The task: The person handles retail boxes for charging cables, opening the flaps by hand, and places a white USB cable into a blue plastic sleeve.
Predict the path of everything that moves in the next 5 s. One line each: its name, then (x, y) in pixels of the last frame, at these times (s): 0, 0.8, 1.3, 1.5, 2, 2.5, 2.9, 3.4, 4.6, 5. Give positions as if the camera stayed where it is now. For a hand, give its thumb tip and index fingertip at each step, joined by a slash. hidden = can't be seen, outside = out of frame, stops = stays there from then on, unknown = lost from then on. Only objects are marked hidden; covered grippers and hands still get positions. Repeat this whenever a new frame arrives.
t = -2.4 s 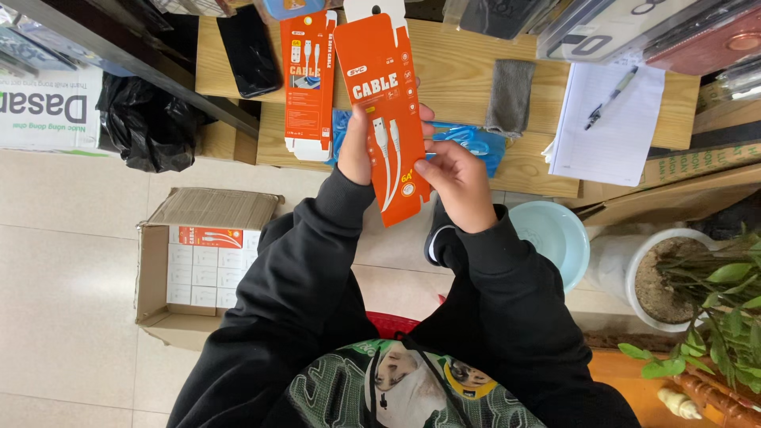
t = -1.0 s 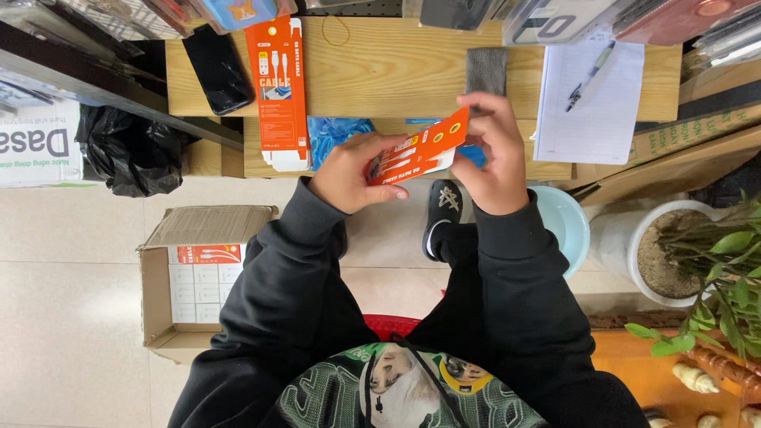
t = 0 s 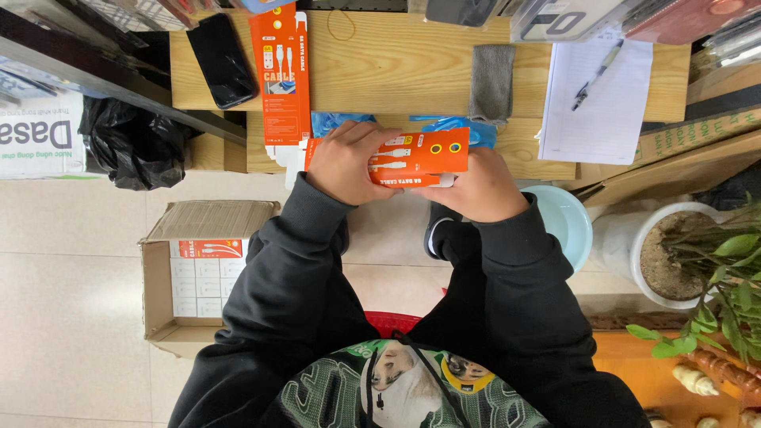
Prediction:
orange cable retail box: (398, 158) (383, 142) (398, 161) (411, 171) (404, 144) (443, 74) (439, 83) (422, 90) (431, 87) (428, 86)
left hand: (404, 185)/(401, 131) (396, 153)/(403, 110) (389, 179)/(412, 134) (389, 198)/(411, 150) (400, 170)/(408, 117) (368, 125)/(336, 92) (359, 116)/(337, 90) (359, 112)/(328, 94) (376, 132)/(348, 120) (373, 127)/(352, 121)
right hand: (417, 178)/(423, 164) (416, 180)/(415, 175) (431, 179)/(433, 159) (429, 184)/(435, 152) (423, 181)/(428, 151) (495, 115)/(494, 108) (479, 121)/(484, 103) (461, 125)/(465, 104) (482, 109)/(479, 100) (480, 112)/(480, 113)

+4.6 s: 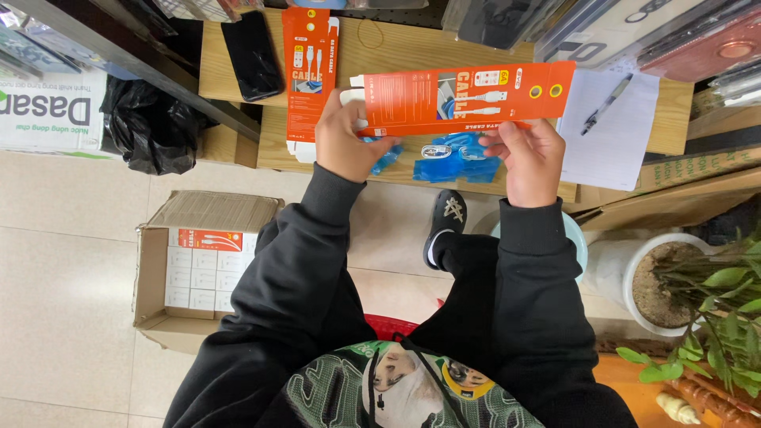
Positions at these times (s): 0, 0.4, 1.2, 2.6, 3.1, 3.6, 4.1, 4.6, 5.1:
orange cable retail box: (457, 99) (454, 97) (457, 102) (475, 116) (481, 121) (549, 106) (424, 136) (427, 153) (434, 160)
left hand: (398, 137)/(374, 122) (399, 130)/(380, 123) (391, 123)/(379, 116) (418, 136)/(406, 149) (418, 143)/(421, 151) (457, 190)/(459, 166) (436, 180)/(421, 112) (440, 191)/(429, 118) (440, 190)/(437, 127)
right hand: (503, 123)/(501, 115) (500, 127)/(499, 128) (486, 132)/(492, 116) (491, 116)/(484, 115) (502, 118)/(496, 99) (489, 124)/(539, 91) (394, 179)/(424, 124) (417, 204)/(425, 147) (426, 190)/(441, 139)

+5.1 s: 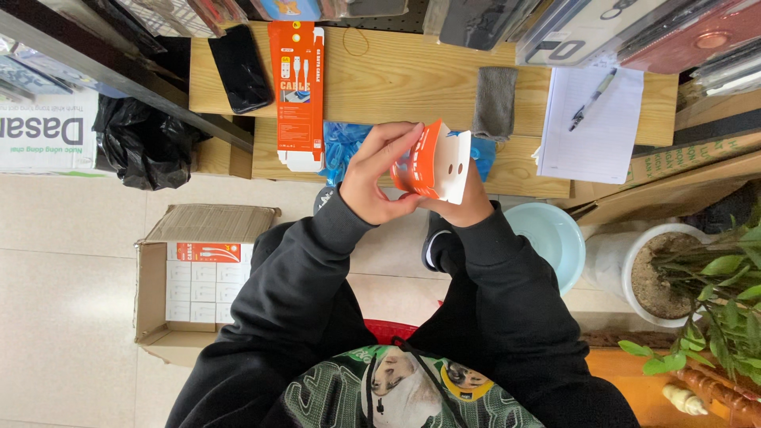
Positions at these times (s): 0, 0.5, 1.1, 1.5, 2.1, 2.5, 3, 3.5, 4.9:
orange cable retail box: (422, 162) (438, 159) (426, 132) (424, 129) (411, 127) (410, 136) (399, 132) (399, 134) (430, 106)
left hand: (429, 192)/(422, 129) (439, 192)/(430, 137) (434, 171)/(411, 117) (427, 164)/(409, 117) (406, 159)/(409, 118) (403, 159)/(403, 125) (397, 148)/(406, 128) (401, 142)/(399, 116) (423, 162)/(422, 139)
right hand: (416, 192)/(429, 141) (410, 186)/(424, 136) (409, 179)/(411, 154) (404, 172)/(409, 149) (392, 171)/(424, 120) (398, 172)/(431, 133) (405, 168)/(435, 141) (414, 162)/(427, 143) (440, 132)/(442, 135)

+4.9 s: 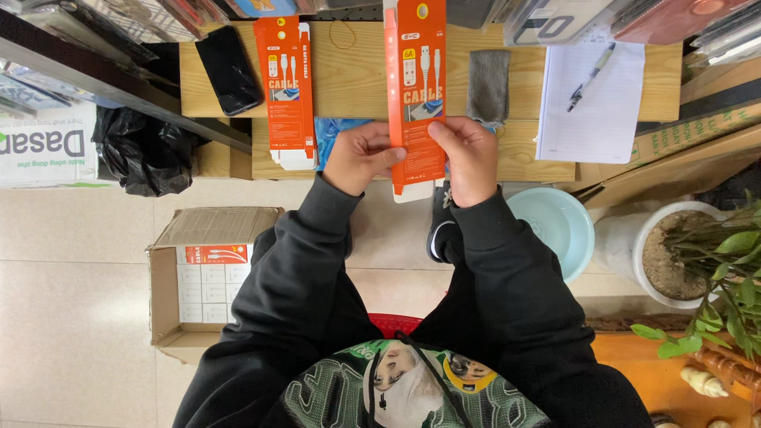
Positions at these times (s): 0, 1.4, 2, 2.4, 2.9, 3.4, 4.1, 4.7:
orange cable retail box: (417, 95) (396, 149) (407, 158) (401, 148) (412, 119) (398, 90) (407, 75) (420, 137)
left hand: (413, 153)/(412, 130) (375, 132)/(383, 137) (399, 134)/(405, 140) (383, 118)/(398, 131) (385, 118)/(393, 147) (375, 119)/(372, 152) (390, 139)/(377, 166) (401, 145)/(398, 120)
right hand: (429, 121)/(432, 125) (407, 143)/(406, 148) (422, 114)/(420, 130) (405, 126)/(409, 153) (408, 128)/(409, 152) (404, 144)/(418, 175) (404, 152)/(406, 176) (412, 148)/(416, 130)

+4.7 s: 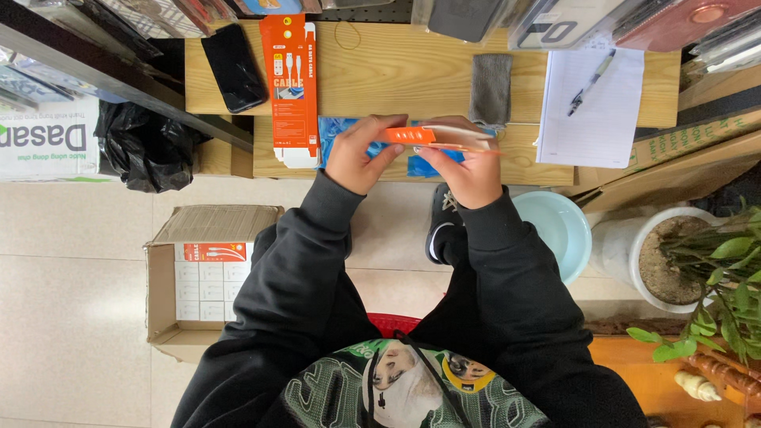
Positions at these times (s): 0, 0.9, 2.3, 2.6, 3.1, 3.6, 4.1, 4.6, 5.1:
orange cable retail box: (426, 137) (420, 150) (412, 185) (417, 175) (414, 135) (403, 81) (403, 74) (405, 101) (411, 108)
left hand: (407, 144)/(404, 120) (412, 154)/(416, 127) (402, 135)/(395, 159) (414, 143)/(399, 168) (403, 134)/(400, 154) (394, 128)/(386, 157) (407, 143)/(399, 125) (406, 136)/(413, 121) (399, 132)/(406, 127)
right hand: (418, 147)/(422, 130) (420, 147)/(426, 133) (428, 128)/(435, 163) (435, 116)/(438, 154) (434, 127)/(445, 163) (423, 125)/(443, 164) (414, 132)/(414, 152) (418, 140)/(430, 147) (424, 136)/(417, 126)

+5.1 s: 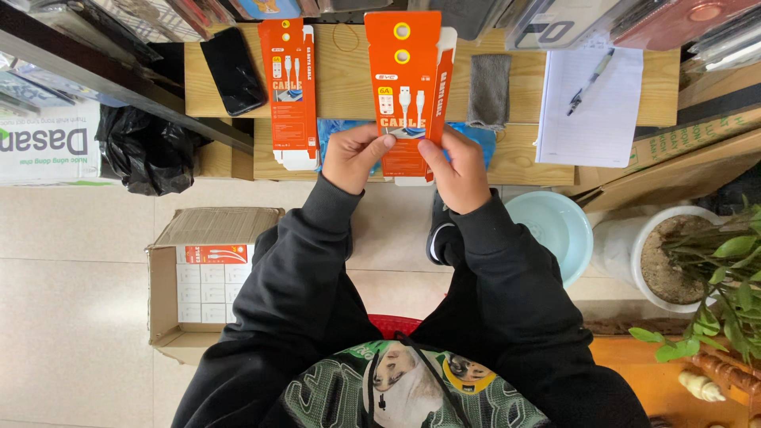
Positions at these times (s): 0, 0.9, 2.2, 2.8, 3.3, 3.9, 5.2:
orange cable retail box: (408, 109) (411, 157) (423, 127) (416, 87) (404, 74) (392, 107) (421, 127)
left hand: (396, 134)/(403, 129) (399, 135)/(397, 135) (401, 136)/(396, 165) (395, 138)/(393, 160) (401, 145)/(389, 114) (397, 139)/(395, 114) (409, 164)/(395, 177)
right hand: (421, 137)/(414, 128) (416, 142)/(419, 162) (433, 124)/(452, 162) (427, 133)/(444, 171) (411, 151)/(409, 155) (406, 157)/(417, 144) (512, 108)/(518, 105)

